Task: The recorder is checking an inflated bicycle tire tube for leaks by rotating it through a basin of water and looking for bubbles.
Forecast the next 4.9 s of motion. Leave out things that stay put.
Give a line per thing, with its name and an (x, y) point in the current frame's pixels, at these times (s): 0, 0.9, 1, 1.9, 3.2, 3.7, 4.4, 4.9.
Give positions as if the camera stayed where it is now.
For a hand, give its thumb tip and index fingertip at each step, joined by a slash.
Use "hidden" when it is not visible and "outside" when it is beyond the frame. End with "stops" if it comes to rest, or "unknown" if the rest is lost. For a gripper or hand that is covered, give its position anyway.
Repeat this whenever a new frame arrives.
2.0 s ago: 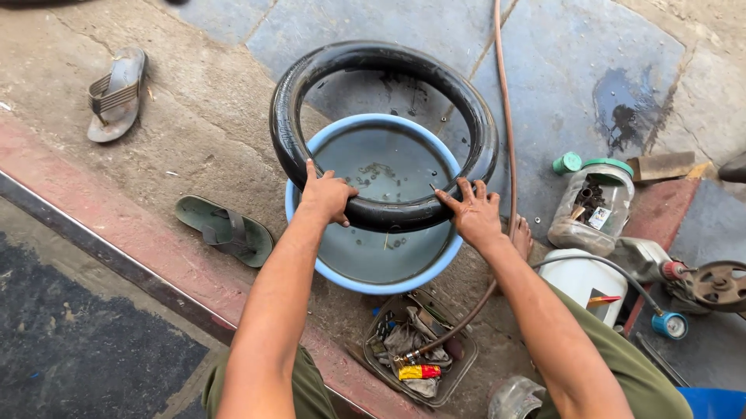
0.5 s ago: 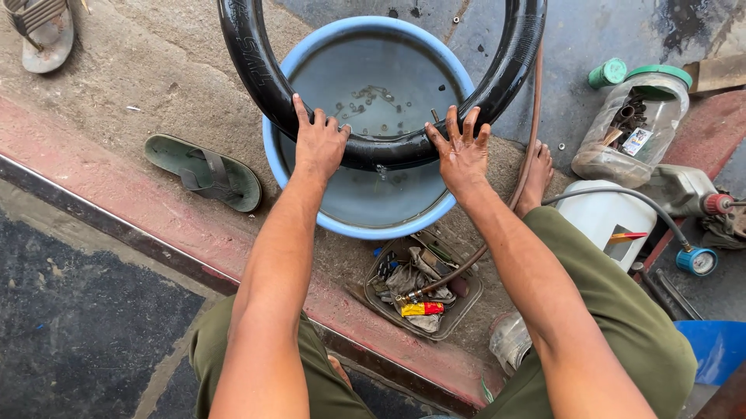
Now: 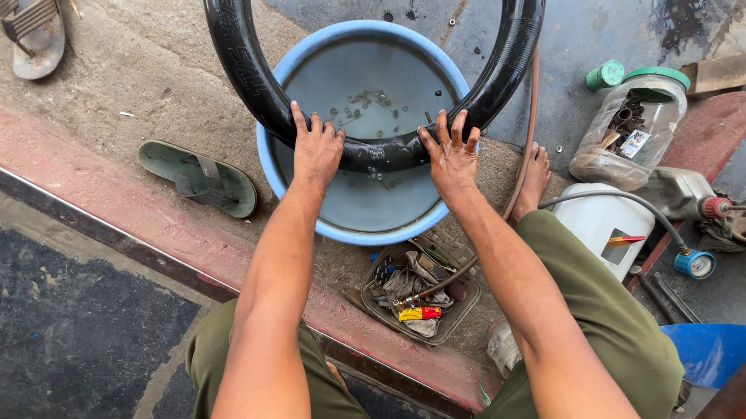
black inflated inner tube: (379, 154) (378, 154) (377, 154) (376, 158) (372, 157) (393, 160) (379, 164) (374, 160)
left hand: (327, 149)/(336, 131) (326, 151)/(336, 136) (327, 151)/(335, 136) (327, 152)/(337, 136) (328, 152)/(336, 136) (351, 150)/(358, 143) (313, 165)/(300, 134) (313, 157)/(302, 132)
right hand: (448, 157)/(422, 127) (445, 163)/(418, 127) (444, 162)/(418, 126) (451, 158)/(409, 144) (436, 170)/(406, 146) (475, 109)/(520, 98) (536, 81)/(605, 27) (530, 114)/(575, 61)

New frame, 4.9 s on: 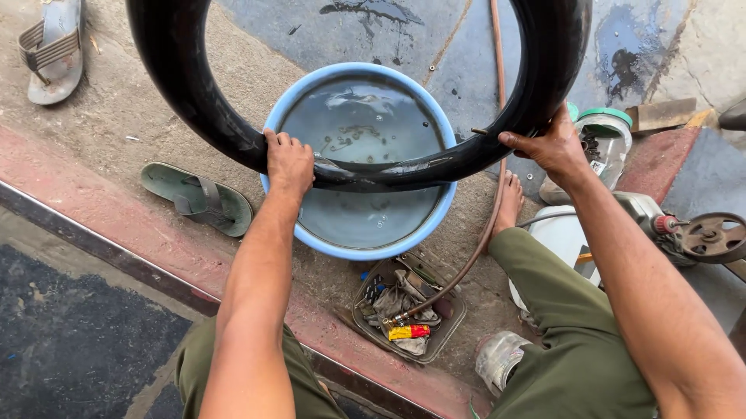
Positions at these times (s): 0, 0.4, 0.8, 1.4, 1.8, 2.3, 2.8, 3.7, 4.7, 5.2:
black inflated inner tube: (367, 177) (359, 174) (359, 171) (359, 161) (383, 175) (385, 50) (345, 71) (318, 75) (400, 52) (403, 76)
left hand: (308, 175)/(298, 152) (302, 168)/(297, 151) (299, 163)/(296, 150) (322, 174)/(308, 150) (328, 179)/(315, 156) (309, 160)/(306, 149) (305, 158)/(302, 153) (302, 156)/(297, 149) (304, 155)/(299, 145) (308, 150)/(304, 145)
right hand: (504, 136)/(536, 95) (496, 144)/(525, 101) (491, 150)/(522, 101) (518, 138)/(553, 94) (569, 107)/(631, 38) (565, 158)/(585, 96) (536, 175)/(555, 107) (511, 173)/(542, 108) (568, 147)/(641, 43) (599, 189)/(642, 99)

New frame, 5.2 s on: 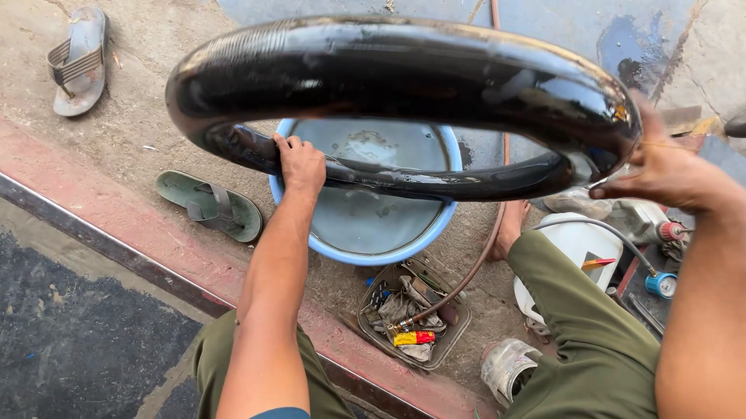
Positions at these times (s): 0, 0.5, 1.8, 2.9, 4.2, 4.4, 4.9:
black inflated inner tube: (402, 91) (363, 117) (382, 74) (369, 109) (387, 70) (403, 54) (389, 71)
left hand: (312, 161)/(309, 157) (319, 160)/(316, 148) (346, 189)/(334, 161) (307, 162)/(302, 154) (329, 171)/(325, 156) (335, 182)/(326, 162) (304, 159)/(303, 159)
right hand: (591, 194)/(628, 109) (537, 208)/(531, 181) (570, 167)/(590, 125) (530, 185)/(535, 168) (558, 160)/(584, 127) (572, 137)/(614, 93) (554, 174)/(570, 130)

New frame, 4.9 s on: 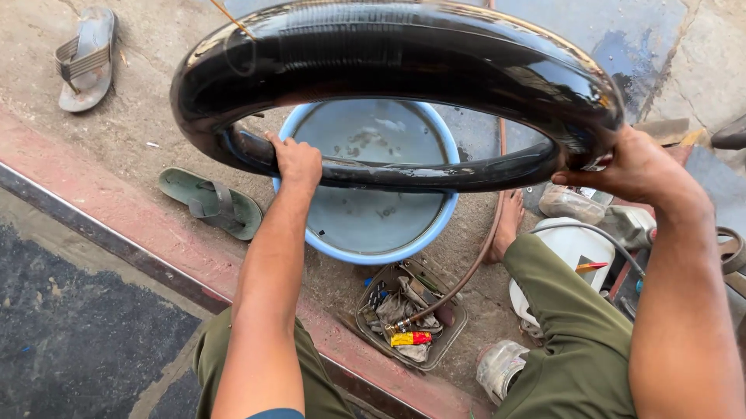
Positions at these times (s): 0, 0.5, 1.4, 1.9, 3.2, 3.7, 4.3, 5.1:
black inflated inner tube: (396, 77) (381, 94) (358, 98) (390, 82) (361, 121) (354, 118) (382, 111) (398, 84)
left hand: (307, 162)/(306, 161) (312, 167)/(309, 164) (310, 168)/(305, 162) (337, 186)/(327, 161) (310, 169)/(305, 159) (308, 172)/(304, 167) (320, 179)/(314, 168) (318, 174)/(314, 168)
right hand: (559, 184)/(574, 140) (535, 201)/(540, 179) (518, 201)/(517, 154) (569, 166)/(594, 132) (522, 190)/(527, 164) (510, 191)/(513, 157) (534, 182)/(540, 155) (550, 152)/(604, 95)

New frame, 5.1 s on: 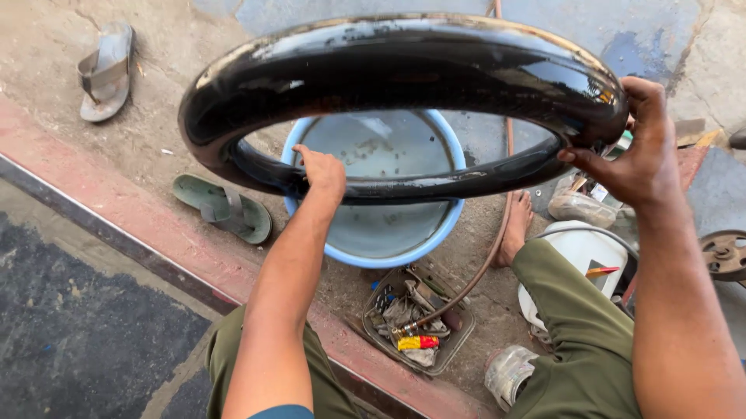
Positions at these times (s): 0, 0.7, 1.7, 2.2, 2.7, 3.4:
black inflated inner tube: (402, 87) (410, 130) (415, 118) (424, 77) (414, 65) (399, 174)
left hand: (326, 178)/(322, 173) (337, 171)/(336, 160) (356, 191)/(350, 163) (329, 159)/(327, 156) (328, 166)/(326, 161) (339, 173)/(351, 163)
right hand: (556, 152)/(612, 92) (556, 203)/(559, 179) (575, 178)/(590, 145) (565, 131)/(634, 68) (543, 158)/(586, 95) (552, 123)/(586, 94)

